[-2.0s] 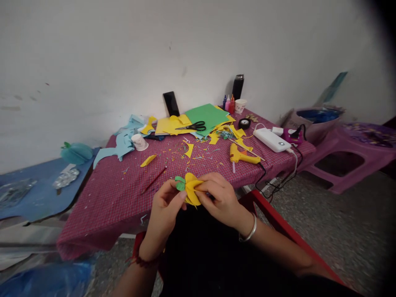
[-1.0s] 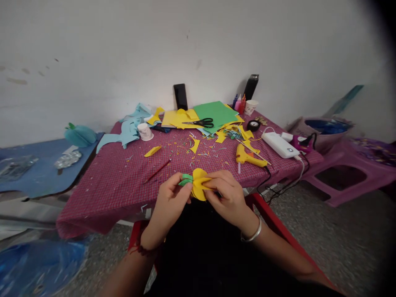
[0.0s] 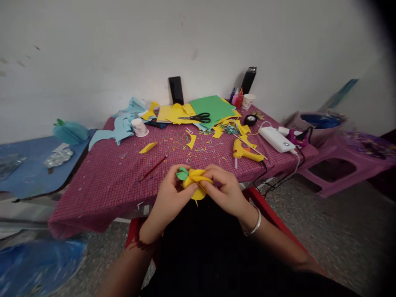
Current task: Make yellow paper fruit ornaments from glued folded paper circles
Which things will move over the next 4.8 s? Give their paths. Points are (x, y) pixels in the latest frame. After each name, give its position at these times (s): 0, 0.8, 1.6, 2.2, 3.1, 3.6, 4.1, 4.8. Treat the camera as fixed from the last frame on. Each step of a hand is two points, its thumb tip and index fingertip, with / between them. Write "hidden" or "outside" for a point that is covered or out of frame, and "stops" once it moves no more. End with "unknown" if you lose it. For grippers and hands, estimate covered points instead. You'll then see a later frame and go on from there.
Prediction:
yellow paper fruit ornament with green stem: (195, 181) (195, 185) (195, 179) (193, 179) (187, 176) (184, 173) stops
yellow hot glue gun: (241, 151) (241, 151) (241, 151) (241, 151) (241, 151) (237, 148) (244, 166) (236, 178)
left hand: (197, 185)/(190, 169) (191, 183)/(191, 181) (188, 185)/(193, 181) (191, 182)/(188, 177) (182, 181)/(183, 177) (178, 181)/(181, 174) (182, 176)/(183, 170) (181, 176)/(184, 171)
right hand: (201, 181)/(201, 187) (206, 190)/(204, 188) (208, 178)/(203, 180) (209, 181)/(208, 170) (233, 156)/(226, 146) (246, 156)/(240, 148) (257, 176)/(239, 170) (250, 194)/(228, 176)

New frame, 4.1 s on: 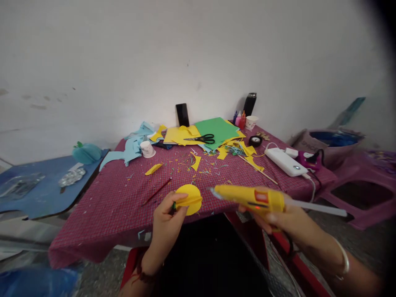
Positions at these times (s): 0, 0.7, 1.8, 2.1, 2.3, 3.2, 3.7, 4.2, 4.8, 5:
yellow paper fruit ornament with green stem: (188, 200) (188, 200) (189, 203) (188, 202) (188, 203) (193, 202) (186, 202) (184, 203) (197, 212) (198, 212)
yellow hot glue gun: (251, 198) (241, 211) (249, 217) (250, 217) (252, 217) (238, 229) (240, 175) (240, 175) (243, 178) (243, 178)
left hand: (185, 204)/(187, 197) (185, 205)/(187, 198) (186, 206)/(193, 201) (184, 207)/(188, 200) (182, 209)/(185, 202) (187, 210)/(196, 204) (182, 203)/(185, 199) (182, 210)/(183, 206) (194, 213)/(198, 210) (196, 213)/(201, 211)
right hand: (265, 212)/(246, 201) (258, 235)/(233, 208) (261, 245)/(237, 220) (264, 248)/(238, 221) (265, 247)/(237, 219) (256, 268)/(232, 237) (246, 185)/(242, 173) (246, 181)/(241, 170) (201, 214)/(196, 209) (199, 212)/(194, 208)

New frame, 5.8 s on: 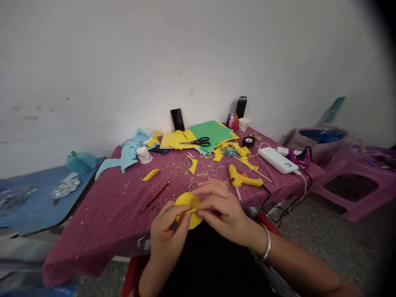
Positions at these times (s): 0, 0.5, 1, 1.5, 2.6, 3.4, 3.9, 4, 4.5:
yellow paper fruit ornament with green stem: (188, 210) (188, 206) (202, 217) (215, 211) (203, 223) (206, 217) (208, 218) (210, 218) (208, 232)
left hand: (187, 213)/(192, 210) (186, 215)/(164, 189) (182, 217)/(184, 204) (193, 223)/(196, 216) (190, 218)/(198, 222) (191, 224)/(202, 223) (194, 224)/(203, 223) (197, 223)/(204, 225) (199, 225)/(203, 232)
right hand: (199, 209)/(196, 212) (198, 205)/(197, 209) (210, 213)/(209, 210) (219, 200)/(219, 200) (209, 223)/(205, 230) (215, 213)/(216, 218) (212, 214)/(216, 218) (213, 215)/(217, 219) (210, 227)/(202, 205)

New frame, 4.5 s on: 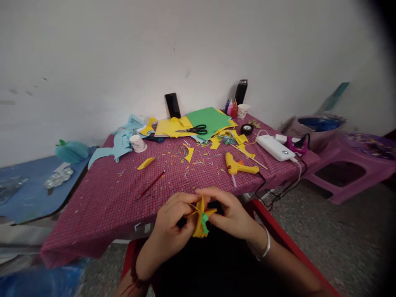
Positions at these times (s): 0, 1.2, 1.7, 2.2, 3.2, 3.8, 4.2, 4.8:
yellow paper fruit ornament with green stem: (202, 219) (201, 207) (199, 200) (201, 211) (200, 217) (202, 208) (199, 205) (200, 193)
left hand: (193, 212)/(196, 219) (201, 221)/(198, 212) (190, 202)/(193, 203) (196, 216)/(200, 222) (193, 214)/(194, 229) (194, 209)/(201, 215) (197, 209)/(194, 214) (197, 203)/(189, 183)
right hand: (204, 214)/(196, 193) (195, 198)/(189, 200) (201, 198)/(204, 193) (204, 212)/(202, 206) (203, 214)/(204, 220) (205, 203)/(208, 210) (203, 203)/(203, 205) (202, 194)/(205, 183)

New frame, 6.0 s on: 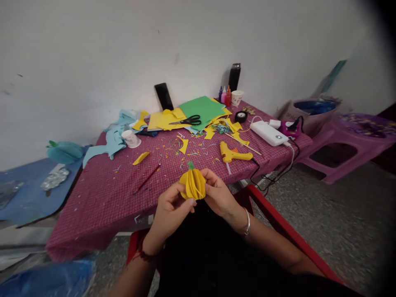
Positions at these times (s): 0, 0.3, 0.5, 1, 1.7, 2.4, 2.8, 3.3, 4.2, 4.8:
yellow paper fruit ornament with green stem: (193, 184) (193, 185) (190, 186) (190, 186) (187, 199) (186, 195) (185, 193) (184, 191) (187, 183) (187, 182)
left hand: (193, 199)/(190, 199) (191, 193)/(190, 195) (188, 193)/(187, 198) (179, 193)/(184, 197) (182, 190)/(177, 207) (179, 185)/(177, 198) (182, 182)/(181, 189) (182, 182)/(182, 185) (188, 185)/(179, 176) (183, 188)/(184, 192)
right hand: (200, 184)/(199, 180) (198, 185)/(198, 183) (198, 190)/(194, 193) (198, 189)/(195, 196) (192, 199)/(191, 206) (188, 217)/(191, 196) (186, 214)/(190, 193) (191, 202)/(189, 194) (197, 191)/(199, 193) (199, 192)/(198, 196)

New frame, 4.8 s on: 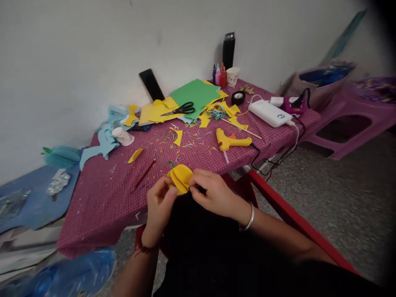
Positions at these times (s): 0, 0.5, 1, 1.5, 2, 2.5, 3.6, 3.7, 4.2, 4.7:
yellow paper fruit ornament with green stem: (180, 178) (179, 177) (180, 181) (182, 182) (186, 191) stops
left hand: (176, 185)/(177, 188) (181, 187)/(178, 192) (183, 194)/(182, 208) (179, 191)/(178, 206) (178, 201)/(187, 203) (184, 197)/(177, 186) (184, 197)/(178, 180) (184, 195)/(178, 180) (185, 193)/(178, 176) (186, 200)/(177, 179)
right hand: (193, 187)/(192, 192) (188, 188)/(194, 193) (190, 190)/(185, 188) (187, 192)/(185, 195) (191, 187)/(193, 198) (191, 181)/(199, 189) (188, 186)/(195, 184) stops

